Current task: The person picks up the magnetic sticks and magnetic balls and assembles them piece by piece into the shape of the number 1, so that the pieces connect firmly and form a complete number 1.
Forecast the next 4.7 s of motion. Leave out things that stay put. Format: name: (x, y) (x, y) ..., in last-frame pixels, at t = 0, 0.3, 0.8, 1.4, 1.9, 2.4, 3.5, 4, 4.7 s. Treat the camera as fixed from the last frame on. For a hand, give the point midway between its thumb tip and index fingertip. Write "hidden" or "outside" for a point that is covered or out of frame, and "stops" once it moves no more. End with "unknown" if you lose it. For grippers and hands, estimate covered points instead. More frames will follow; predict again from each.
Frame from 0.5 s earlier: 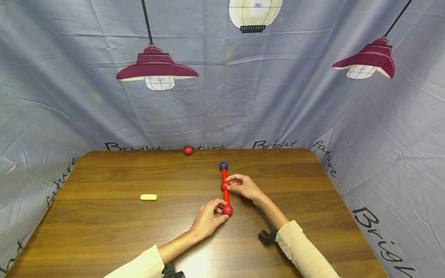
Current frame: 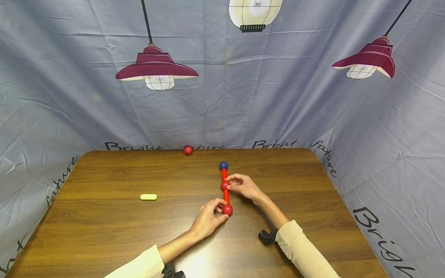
yellow magnetic stick: (149, 197) (149, 197) (149, 197) (149, 197) (149, 197) (149, 197) (163, 199) (191, 206) (217, 224)
left hand: (231, 212) (231, 212) (231, 212) (204, 205) (162, 196) (154, 198) (167, 199) (194, 209) (222, 224)

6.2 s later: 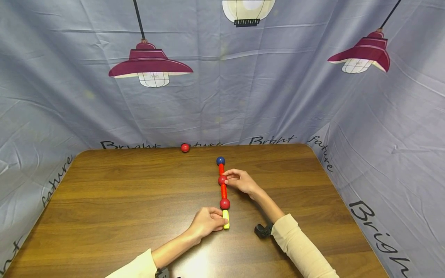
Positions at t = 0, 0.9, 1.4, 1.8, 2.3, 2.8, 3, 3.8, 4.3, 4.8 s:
left hand: (230, 221) (231, 219) (231, 219) (231, 218) (222, 207) (212, 190) (207, 183) (193, 154) (190, 145) (191, 147)

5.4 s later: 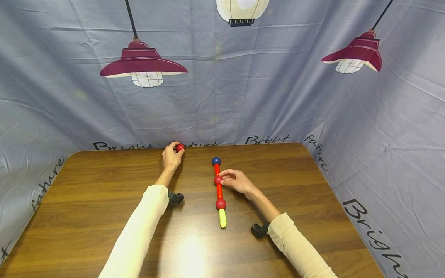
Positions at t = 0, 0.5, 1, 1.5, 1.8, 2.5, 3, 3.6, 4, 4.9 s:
red magnetic ball: (180, 148) (182, 150) (183, 155) (188, 161) (194, 167) (200, 181) (203, 188) (204, 190) (206, 193) (209, 204)
left hand: (186, 147) (186, 149) (186, 154) (192, 161) (197, 167) (203, 181) (207, 188) (207, 190) (210, 193) (212, 204)

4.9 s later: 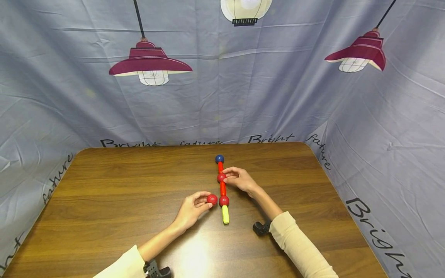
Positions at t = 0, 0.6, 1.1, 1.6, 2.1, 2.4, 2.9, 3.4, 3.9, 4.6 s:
red magnetic ball: (212, 200) (212, 203) (211, 207) (211, 213) (212, 217) (213, 219) (215, 224) (219, 229) stops
left hand: (215, 201) (216, 204) (215, 208) (215, 213) (216, 218) (217, 220) (219, 224) (224, 229) stops
right hand: (227, 178) (227, 177) (229, 177) (234, 184) (236, 198) (235, 207) (233, 213) (230, 215) (229, 215) (225, 215)

